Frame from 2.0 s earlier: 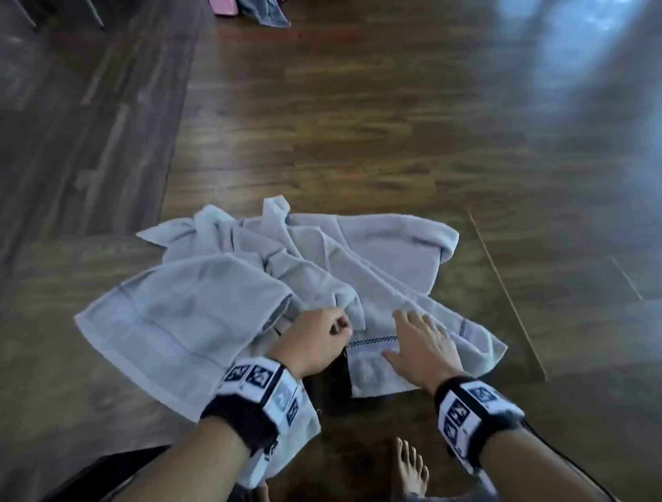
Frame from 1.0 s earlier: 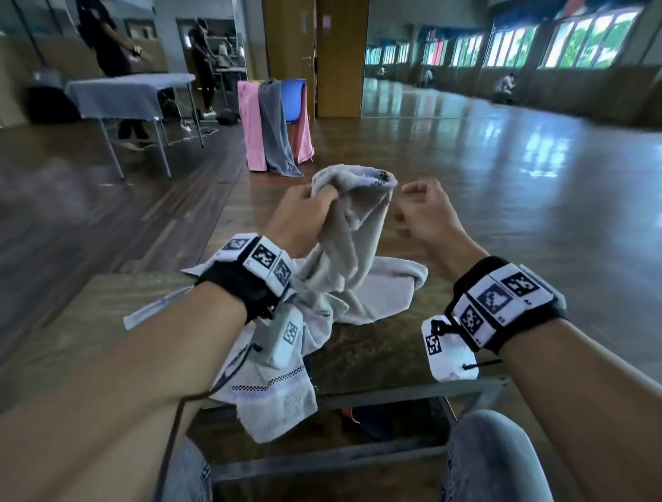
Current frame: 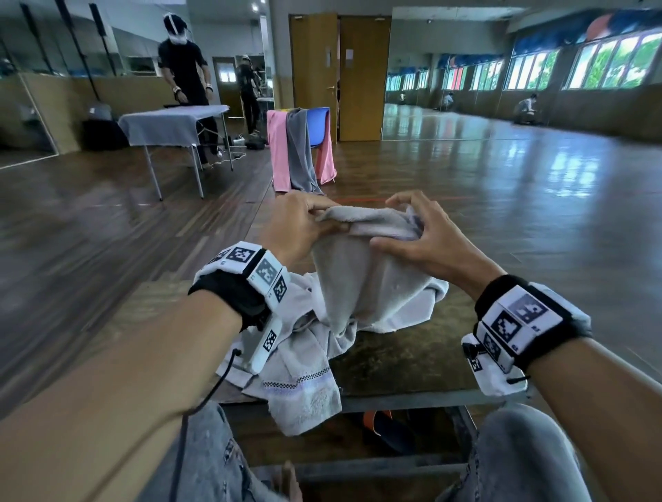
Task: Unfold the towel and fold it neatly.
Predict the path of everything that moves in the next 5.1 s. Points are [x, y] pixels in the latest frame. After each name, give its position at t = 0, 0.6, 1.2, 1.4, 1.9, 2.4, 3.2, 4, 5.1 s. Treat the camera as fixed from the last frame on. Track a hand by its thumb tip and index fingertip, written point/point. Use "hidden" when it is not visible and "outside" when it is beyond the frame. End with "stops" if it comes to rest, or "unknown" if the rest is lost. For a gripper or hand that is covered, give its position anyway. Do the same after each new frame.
light grey towel with checkered stripe: [367, 267] [360, 301] [354, 378] [358, 382] [381, 342] [401, 368] [411, 350] [406, 237] [404, 275]
left hand: [346, 223]/[348, 216] [320, 223]/[311, 235] [336, 335]/[319, 346] [347, 336]/[327, 347] [379, 287]/[376, 299] [379, 308]/[359, 317] [408, 299]/[384, 304] [377, 208]/[369, 219] [331, 259]/[323, 270]
right hand: [374, 241]/[389, 212] [405, 266]/[412, 270] [403, 345]/[405, 356] [379, 347]/[383, 357] [393, 296]/[392, 307] [440, 315]/[441, 326] [426, 298]/[441, 308] [457, 211]/[454, 209] [481, 269]/[479, 273]

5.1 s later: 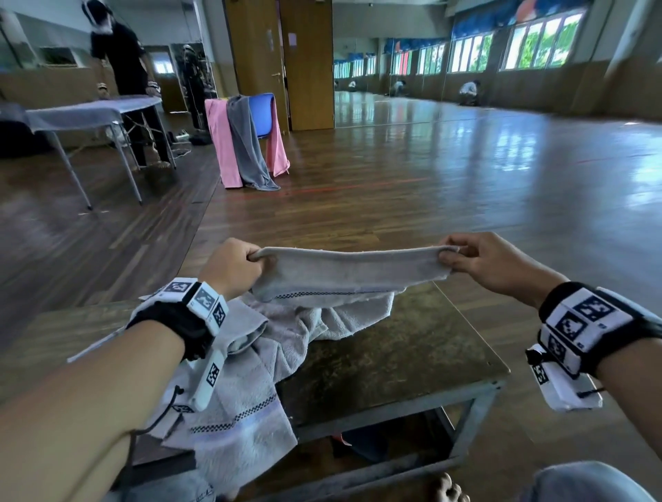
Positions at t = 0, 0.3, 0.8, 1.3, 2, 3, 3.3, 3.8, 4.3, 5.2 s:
light grey towel with checkered stripe: [350, 273] [350, 283] [357, 351] [347, 348] [346, 348] [365, 351] [369, 344] [372, 347] [370, 348] [366, 351]
left hand: [260, 264]/[250, 278] [273, 261]/[253, 282] [267, 338]/[261, 348] [285, 293]/[270, 305] [290, 296]/[288, 301] [380, 294]/[372, 299] [372, 277]/[362, 298] [377, 290]/[373, 290] [374, 282]/[372, 282] [383, 304]/[369, 308]
right hand: [435, 257]/[433, 262] [447, 257]/[441, 266] [449, 318]/[447, 328] [410, 292]/[417, 303] [390, 286]/[392, 293] [380, 297]/[373, 286] [389, 285]/[381, 280] [381, 288]/[394, 266] [381, 286]/[390, 270] [373, 300]/[374, 293]

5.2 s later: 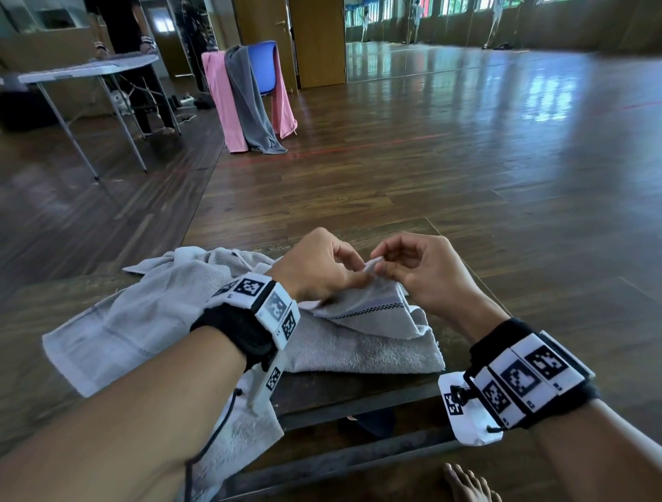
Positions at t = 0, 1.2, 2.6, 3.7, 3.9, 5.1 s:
light grey towel with checkered stripe: [362, 331] [353, 315] [340, 300] [355, 335] [356, 319] [354, 320]
left hand: [383, 273]/[367, 278] [280, 280]/[282, 277] [240, 231]/[242, 235] [254, 323]/[258, 325] [266, 278]/[266, 288] [274, 285]/[276, 292]
right hand: [371, 268]/[373, 260] [432, 241]/[434, 238] [439, 219]/[439, 220] [458, 313]/[453, 314] [444, 282]/[442, 287] [419, 295]/[423, 292]

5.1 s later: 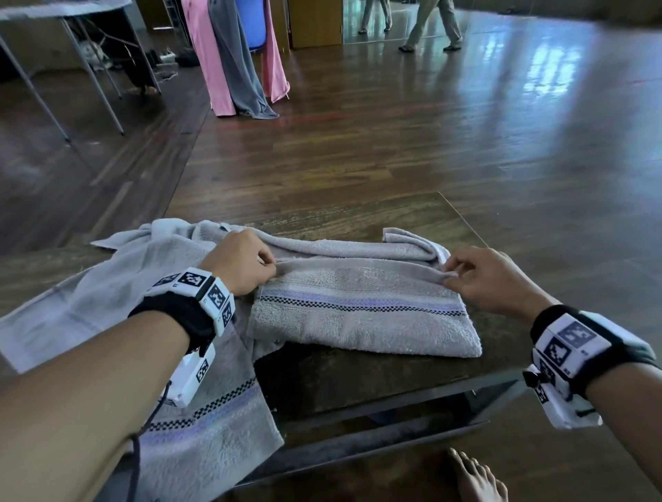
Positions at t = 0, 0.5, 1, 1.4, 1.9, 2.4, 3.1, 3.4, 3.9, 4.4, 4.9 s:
light grey towel with checkered stripe: [364, 308] [363, 308] [376, 246] [425, 268] [418, 324] [421, 327] [417, 336] [417, 336] [417, 336] [417, 336] [404, 338]
left hand: [270, 266]/[272, 275] [272, 270]/[273, 273] [263, 207]/[275, 193] [302, 282]/[307, 275] [322, 347]/[303, 352] [317, 347]/[291, 365] [397, 318]/[396, 302] [397, 325]/[389, 287] [391, 330]/[374, 285] [355, 321]/[349, 284] [346, 300]/[334, 291]
right hand: [439, 280]/[444, 277] [442, 279]/[442, 273] [489, 205]/[478, 196] [559, 283]/[547, 273] [559, 352]/[549, 362] [553, 367]/[563, 383] [418, 332]/[412, 311] [408, 327]/[401, 285] [432, 328]/[445, 285] [471, 327]/[494, 286] [437, 321]/[451, 305]

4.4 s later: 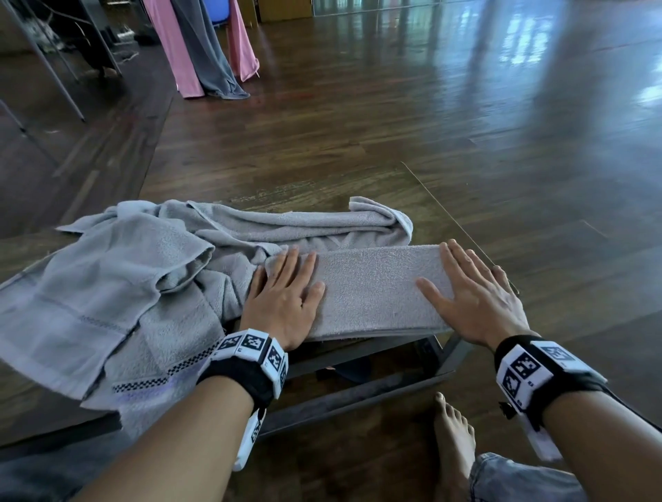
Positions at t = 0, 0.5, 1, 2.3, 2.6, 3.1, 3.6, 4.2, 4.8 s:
light grey towel with checkered stripe: [378, 292] [363, 293] [367, 280] [398, 319] [399, 304] [403, 297] [379, 301] [318, 300] [315, 302]
left hand: [318, 281]/[312, 249] [309, 263]/[298, 256] [310, 289]/[296, 267] [366, 285]/[341, 307] [371, 250]/[352, 273] [368, 245]/[354, 257] [344, 252]/[332, 246] [292, 285]/[293, 285] [308, 279]/[305, 251]
right hand: [423, 279]/[446, 242] [393, 276]/[407, 261] [386, 273]/[384, 245] [436, 298]/[445, 326] [436, 265]/[446, 290] [444, 254]/[452, 278] [425, 278]/[436, 299] [356, 298]/[385, 313] [315, 285]/[327, 251]

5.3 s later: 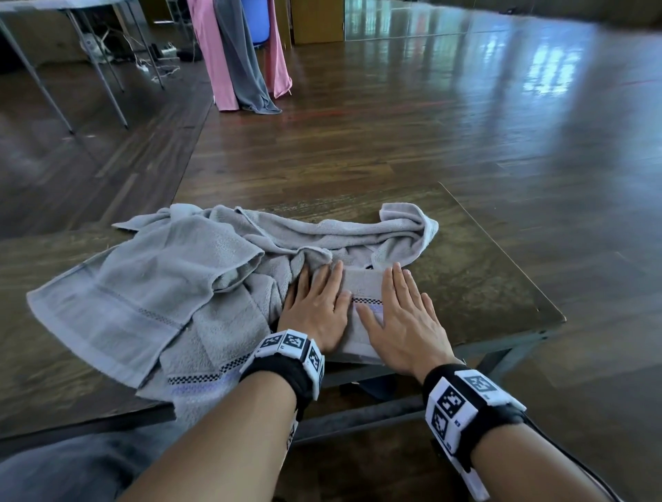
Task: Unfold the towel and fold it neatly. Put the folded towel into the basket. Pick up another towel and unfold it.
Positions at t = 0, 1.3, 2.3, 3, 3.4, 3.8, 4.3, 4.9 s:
light grey towel with checkered stripe: [360, 313] [344, 223] outside outside outside outside hidden hidden
left hand: [346, 288]/[339, 259] [328, 179]/[326, 179] outside outside outside outside outside [305, 268]/[290, 280]
right hand: [361, 303]/[390, 266] [389, 188]/[394, 184] outside outside outside outside outside [354, 257]/[359, 277]

